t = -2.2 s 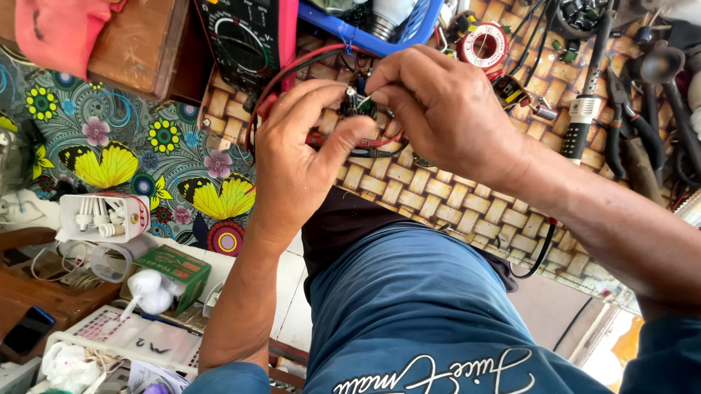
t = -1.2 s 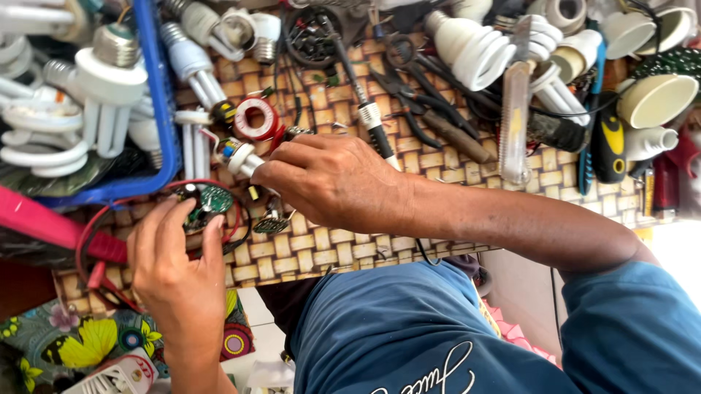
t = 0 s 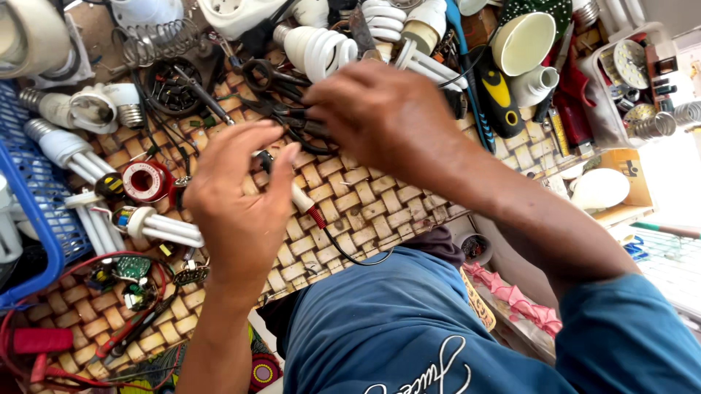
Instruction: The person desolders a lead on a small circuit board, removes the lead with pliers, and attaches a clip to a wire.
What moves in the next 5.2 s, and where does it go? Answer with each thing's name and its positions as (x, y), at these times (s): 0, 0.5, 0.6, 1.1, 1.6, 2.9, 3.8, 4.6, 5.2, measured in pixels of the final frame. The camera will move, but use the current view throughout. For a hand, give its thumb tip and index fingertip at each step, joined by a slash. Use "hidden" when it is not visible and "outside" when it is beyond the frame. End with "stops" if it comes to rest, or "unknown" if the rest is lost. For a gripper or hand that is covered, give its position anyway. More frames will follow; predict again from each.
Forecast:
circuit board with orange transformer and red and black wires: hidden hidden hidden hidden (442, 18) (160, 203) (143, 198) (170, 197) (183, 198)
left hand: (291, 141)/(279, 136) (370, 68)/(362, 57) (401, 63)/(392, 49) (415, 53)/(410, 47) (396, 53)/(393, 21) (155, 221)/(158, 186) (144, 221)/(125, 184) (153, 221)/(154, 179) (205, 218)/(173, 185)
right hand: (308, 110)/(309, 101) (473, 6)/outside (456, 32)/(457, 15) (455, 24)/(462, 19) outside/(460, 5) (193, 207)/(185, 199) (197, 192)/(190, 191) (200, 166)/(197, 163) (198, 209)/(179, 165)

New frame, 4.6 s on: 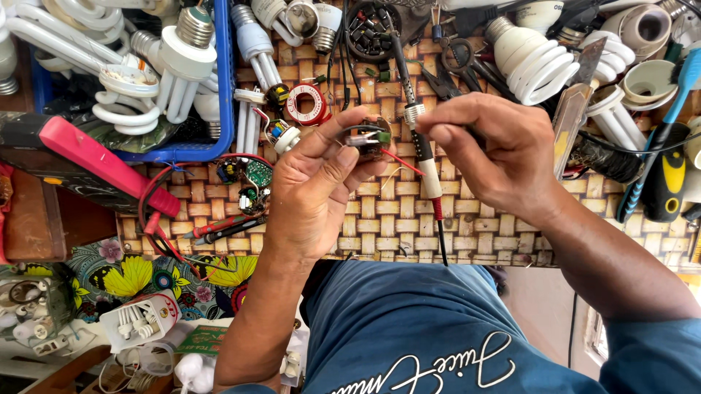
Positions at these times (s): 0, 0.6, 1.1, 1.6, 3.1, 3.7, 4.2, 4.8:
circuit board with orange transformer and red and black wires: (371, 138) (391, 146) (376, 150) (367, 149) (356, 151) (361, 142) stops
left hand: (353, 153)/(359, 114) (394, 171)/(380, 129) (374, 172)/(367, 131) (363, 169)/(362, 129) (345, 169)/(337, 136) (349, 162)/(344, 130) (352, 164)/(349, 138) (346, 160)/(346, 136)
right hand: (433, 128)/(422, 121) (412, 164)/(409, 117) (423, 125)/(426, 130) (427, 126)/(429, 131) (412, 146)/(408, 139) (424, 133)/(435, 120) (431, 124)/(444, 118) (425, 130)/(430, 122)

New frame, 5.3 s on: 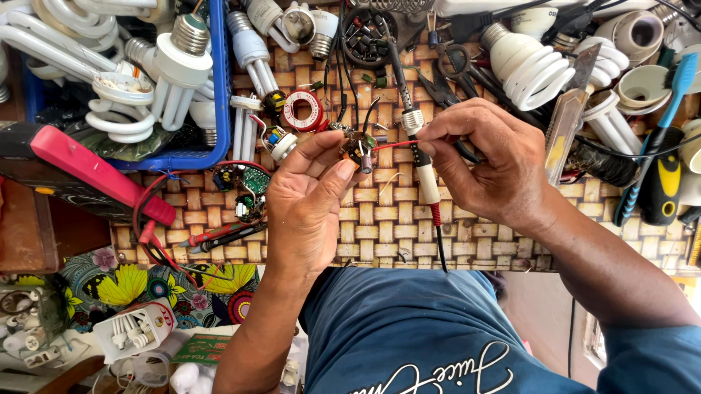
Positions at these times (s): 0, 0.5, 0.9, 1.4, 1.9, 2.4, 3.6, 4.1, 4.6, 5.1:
circuit board with orange transformer and red and black wires: (358, 149) (353, 151) (316, 153) (307, 154) (295, 153) (281, 155) (278, 138) (275, 137) (274, 150) (276, 146)
circuit board with yellow and black transformer: (342, 132) (342, 132) (342, 132) (342, 132) (342, 132) (337, 129) (379, 190) stops
red alligator clip lead: (320, 133) (320, 133) (320, 133) (320, 133) (320, 133) (320, 133) hidden hidden (334, 143) hidden
soldering iron: (413, 123) (413, 123) (413, 123) (416, 120) (400, 112) stops
left hand: (348, 166)/(338, 136) (344, 173)/(337, 145) (308, 173)/(295, 152) (300, 174)/(291, 157) (290, 175)/(281, 144) (275, 174)/(266, 141) (266, 150)/(269, 122) (261, 151)/(265, 124) (265, 162)/(262, 136) (264, 158)/(261, 134)
right hand: (424, 140)/(426, 133) (428, 142)/(430, 134) (406, 146)/(421, 130) (418, 141)/(433, 126) (364, 159)/(372, 130) (354, 138)/(352, 123) (324, 140)/(311, 135) (331, 138)/(326, 128) (335, 142)/(325, 133) (326, 132)/(315, 122)

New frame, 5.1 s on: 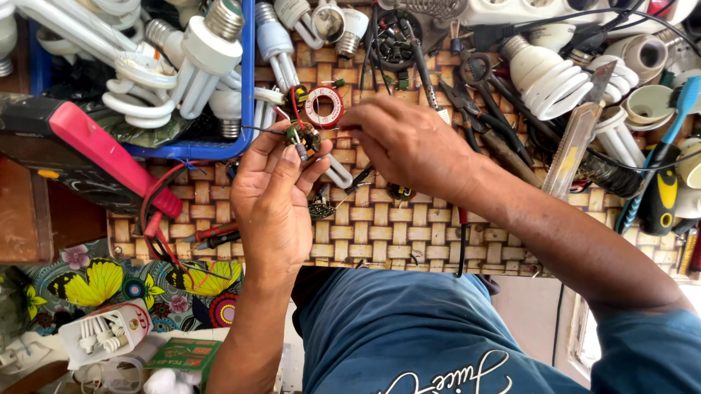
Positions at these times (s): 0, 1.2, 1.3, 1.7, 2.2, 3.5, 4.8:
circuit board with orange transformer and red and black wires: (303, 139) (302, 140) (303, 141) (304, 137) (310, 129) stops
red alligator clip lead: hidden hidden hidden hidden (342, 129) (346, 120) (338, 106)
left hand: (292, 151)/(287, 127) (292, 151)/(286, 128) (292, 152)/(286, 129) (294, 148)/(289, 122) (299, 145)/(295, 121) (307, 145)/(293, 120) (302, 136)/(294, 111)
right hand: (354, 128)/(344, 118) (350, 142)/(342, 132) (351, 142)/(352, 133) (347, 143)/(349, 122) (343, 127)/(343, 119) (357, 118)/(353, 115) (344, 114)/(337, 96)

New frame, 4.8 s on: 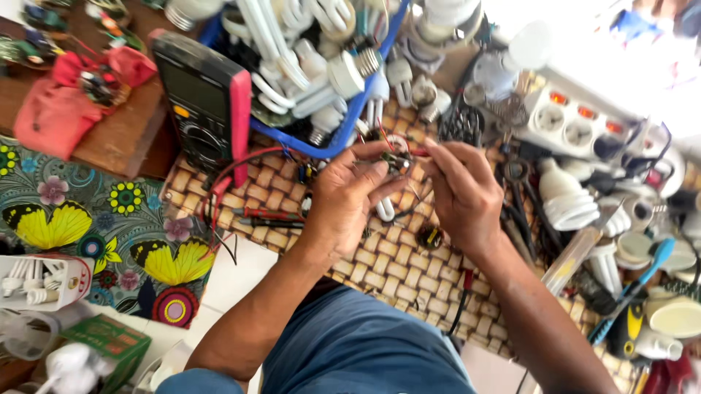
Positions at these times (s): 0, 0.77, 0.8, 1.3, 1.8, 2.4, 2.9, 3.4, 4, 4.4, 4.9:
circuit board with orange transformer and red and black wires: (395, 162) (399, 150) (398, 149) (396, 155) (400, 151) (400, 154) (402, 153) (401, 148) (402, 137) stops
red alligator clip lead: (421, 153) (414, 153) (413, 152) (419, 153) (423, 146) (422, 147) (422, 147) (420, 141) (420, 127) (423, 130) (423, 136)
black alligator clip lead: hidden hidden hidden hidden (411, 169) (412, 170) (412, 169) (413, 164) (414, 148) stops
black alligator clip lead: (399, 215) (399, 215) (399, 215) (399, 215) (399, 215) (399, 215) (399, 215) (399, 215) (399, 215) (392, 220) (423, 175)
left hand: (385, 163)/(386, 143) (390, 155)/(385, 135) (390, 155)/(385, 136) (392, 164)/(384, 144) (395, 163)/(386, 143) (395, 165)/(387, 144) (397, 165)/(388, 145) (396, 162)/(385, 140) (394, 149)/(387, 125) (394, 142)/(394, 122) (391, 135)/(402, 119)
right hand: (428, 160)/(430, 146) (421, 171)/(410, 159) (422, 173)/(411, 158) (410, 174)/(412, 169) (416, 168)/(416, 161) (419, 167)/(419, 165) (420, 167)/(417, 162) (414, 166)/(418, 157) (436, 172)/(433, 174) (407, 216)/(401, 209) (419, 183)/(431, 166)

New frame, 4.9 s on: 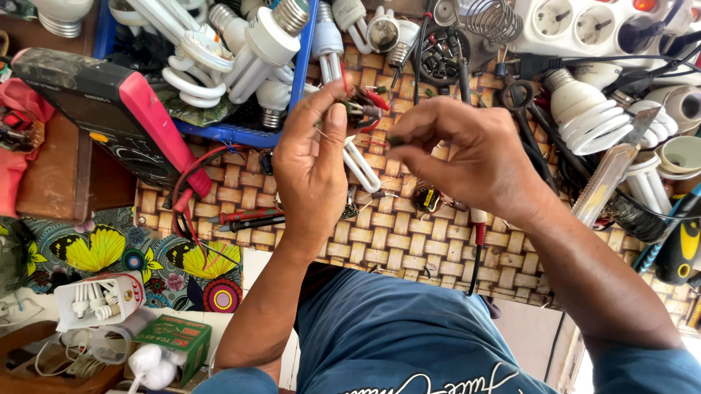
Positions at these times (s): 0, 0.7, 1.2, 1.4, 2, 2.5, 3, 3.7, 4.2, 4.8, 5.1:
red alligator clip lead: (376, 100) hidden hidden hidden hidden (387, 117) hidden hidden hidden hidden hidden
black alligator clip lead: (367, 123) (385, 144) (386, 142) (386, 143) (386, 144) (391, 144) (398, 134) hidden hidden hidden hidden
black alligator clip lead: (396, 140) (399, 111) (399, 112) (399, 112) (399, 114) (399, 109) (409, 107) hidden hidden hidden hidden
left hand: (335, 111)/(346, 85) (376, 122)/(380, 98) (380, 121)/(385, 103) (381, 123)/(385, 106) (380, 125)/(384, 108) (383, 129)/(385, 102) (377, 134)/(377, 119) (382, 133)/(391, 128) (390, 138)/(393, 128) (374, 191)/(391, 181) (483, 157)/(498, 142)
right hand: (386, 157)/(395, 134) (398, 114)/(402, 103) (411, 110)/(402, 105) (415, 107)/(402, 106) (411, 108)/(404, 108) (403, 112)/(399, 103) (406, 114)/(413, 87) (402, 158)/(395, 147) (409, 150)/(427, 131) (510, 134)/(516, 123) outside

